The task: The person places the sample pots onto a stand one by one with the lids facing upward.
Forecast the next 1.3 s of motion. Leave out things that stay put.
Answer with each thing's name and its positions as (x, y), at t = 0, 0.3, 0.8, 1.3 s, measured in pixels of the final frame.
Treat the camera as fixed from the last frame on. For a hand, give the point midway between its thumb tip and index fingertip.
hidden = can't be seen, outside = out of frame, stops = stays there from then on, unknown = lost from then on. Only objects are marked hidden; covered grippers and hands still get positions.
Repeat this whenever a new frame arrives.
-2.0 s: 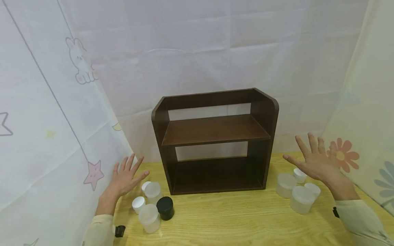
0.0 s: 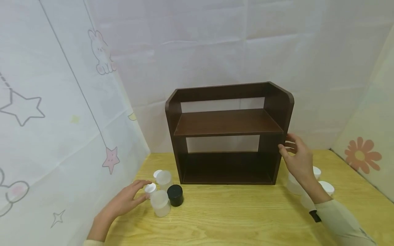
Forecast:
left hand: (154, 191) (155, 190) (156, 189) (154, 182)

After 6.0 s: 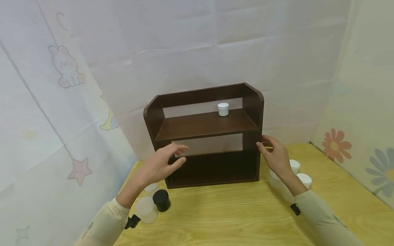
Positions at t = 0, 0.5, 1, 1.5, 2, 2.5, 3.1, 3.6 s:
black pot: (161, 200) (161, 200) (162, 201) (162, 201) (166, 195) (173, 179) (190, 155) (207, 124)

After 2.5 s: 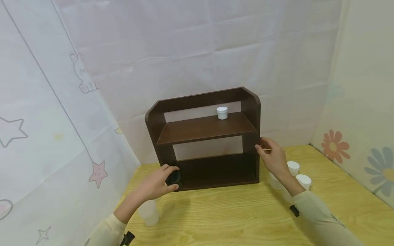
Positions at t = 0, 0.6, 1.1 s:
black pot: (174, 180) (190, 156) (205, 126)
left hand: (183, 179) (199, 152) (215, 122)

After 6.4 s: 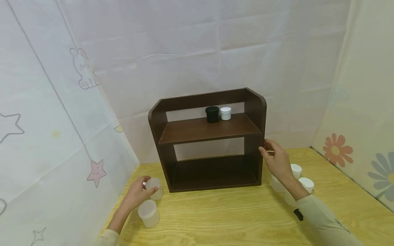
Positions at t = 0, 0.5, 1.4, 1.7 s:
translucent plastic pot: (155, 189) (155, 180) (194, 138) (196, 124)
left hand: (157, 183) (159, 175) (196, 131) (201, 118)

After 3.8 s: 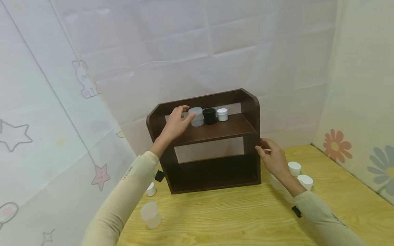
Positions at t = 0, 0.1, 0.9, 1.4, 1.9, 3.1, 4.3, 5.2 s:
small white pot: (151, 189) (151, 189) (151, 189) (151, 189) (151, 189) (149, 188) (154, 171) (198, 141)

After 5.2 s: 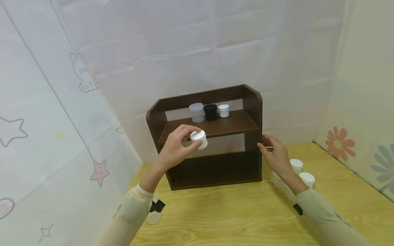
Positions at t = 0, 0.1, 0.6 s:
small white pot: (199, 139) (207, 137) (228, 121)
left hand: (205, 138) (213, 135) (234, 118)

